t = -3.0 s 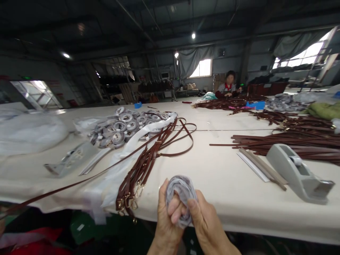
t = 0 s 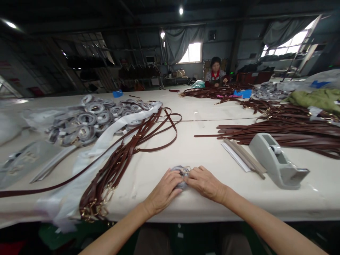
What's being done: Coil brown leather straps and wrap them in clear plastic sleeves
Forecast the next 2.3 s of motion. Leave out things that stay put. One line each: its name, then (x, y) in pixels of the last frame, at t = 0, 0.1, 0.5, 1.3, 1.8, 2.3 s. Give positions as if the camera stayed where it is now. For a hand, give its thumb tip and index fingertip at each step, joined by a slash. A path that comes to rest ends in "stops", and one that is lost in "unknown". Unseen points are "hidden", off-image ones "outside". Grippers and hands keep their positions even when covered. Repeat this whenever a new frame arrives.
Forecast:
left hand: (178, 187)/(184, 182) (173, 183)/(180, 177) (170, 183)/(176, 179) (176, 175)/(170, 173) (178, 176)/(169, 173) (175, 175)/(173, 172)

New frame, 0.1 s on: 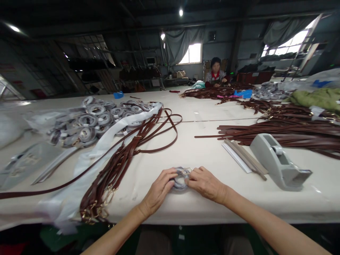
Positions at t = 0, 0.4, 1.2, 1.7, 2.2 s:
left hand: (174, 184)/(180, 178) (171, 184)/(176, 180) (177, 176)/(170, 174) (179, 177)/(170, 174) (175, 176)/(174, 172)

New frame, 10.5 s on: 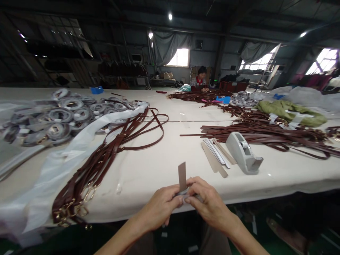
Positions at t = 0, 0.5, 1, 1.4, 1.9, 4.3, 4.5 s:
coiled strap in clear plastic sleeve: (184, 196) (187, 202) (179, 207) (179, 206) (180, 189) hidden (191, 180)
white and tan paper strip: (183, 178) (184, 185) (191, 222) (188, 234) (185, 209) hidden (187, 185)
small piece of clear tape: hidden hidden hidden hidden hidden (255, 169) (250, 177)
left hand: (184, 196)/(188, 196) (185, 203)/(190, 201) (184, 202)/(184, 208) (181, 198)/(182, 203) (178, 191)/(176, 192) unknown
right hand: (188, 199)/(189, 202) (187, 206)/(187, 191) (188, 202)/(180, 209) (193, 208)/(178, 200) (181, 201)/(185, 207) (254, 163)/(258, 172) (249, 177)/(250, 185)

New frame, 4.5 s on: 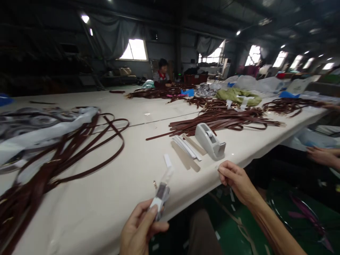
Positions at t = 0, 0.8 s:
coiled strap in clear plastic sleeve: (160, 196) (155, 213)
white and tan paper strip: (156, 205) (154, 220)
small piece of clear tape: (217, 168) (157, 219)
left hand: (159, 208)/(156, 205) (158, 224)/(155, 217)
right hand: (217, 168)/(219, 175) (157, 219)/(167, 225)

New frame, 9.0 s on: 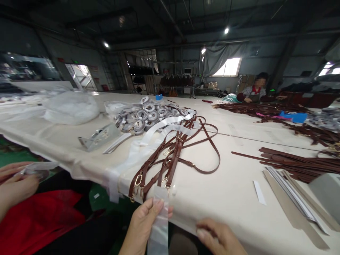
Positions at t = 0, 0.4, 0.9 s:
brown leather strap: (202, 171) (193, 164) (221, 159)
left hand: (166, 199)/(167, 206) (176, 184)/(181, 182) (168, 176)/(170, 180)

